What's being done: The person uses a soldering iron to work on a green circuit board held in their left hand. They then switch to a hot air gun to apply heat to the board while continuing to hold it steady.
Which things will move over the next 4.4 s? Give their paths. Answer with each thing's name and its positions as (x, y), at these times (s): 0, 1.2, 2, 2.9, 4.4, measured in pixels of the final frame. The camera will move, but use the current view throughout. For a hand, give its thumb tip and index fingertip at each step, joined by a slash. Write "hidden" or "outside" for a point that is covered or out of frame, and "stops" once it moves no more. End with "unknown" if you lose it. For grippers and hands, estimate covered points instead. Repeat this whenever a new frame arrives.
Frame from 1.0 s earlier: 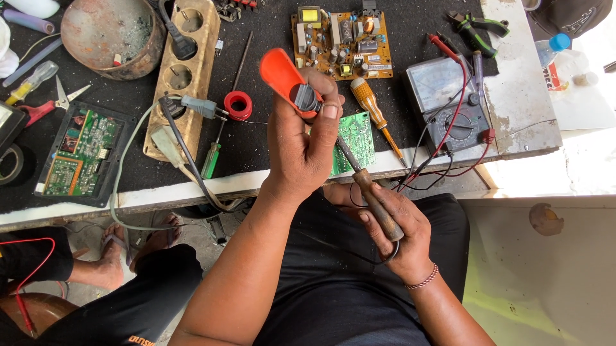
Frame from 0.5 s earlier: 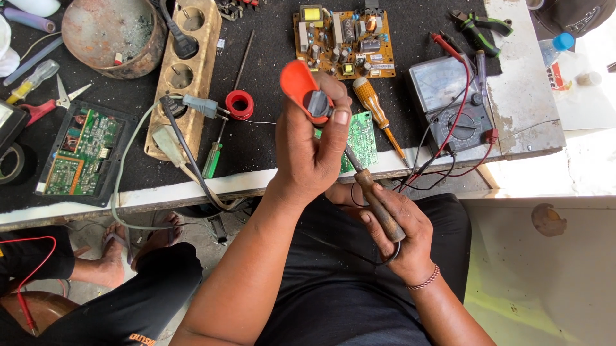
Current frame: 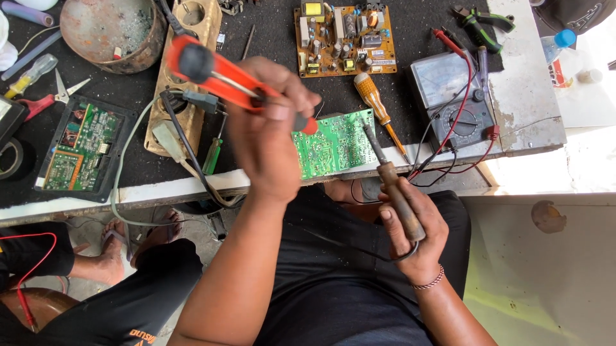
red desoldering pump: (241, 86) (261, 116) (273, 136) stops
soldering iron with wooden handle: (393, 186) (376, 191) (373, 188) stops
left hand: (284, 106)/(287, 95) (258, 85)/(280, 98) (300, 132)/(299, 126) (300, 129)/(297, 133) (301, 130)/(298, 133)
right hand: (383, 213)/(401, 184) (372, 217)/(384, 188) (368, 212)/(381, 185) (365, 215)/(377, 186) (365, 214)/(373, 190)

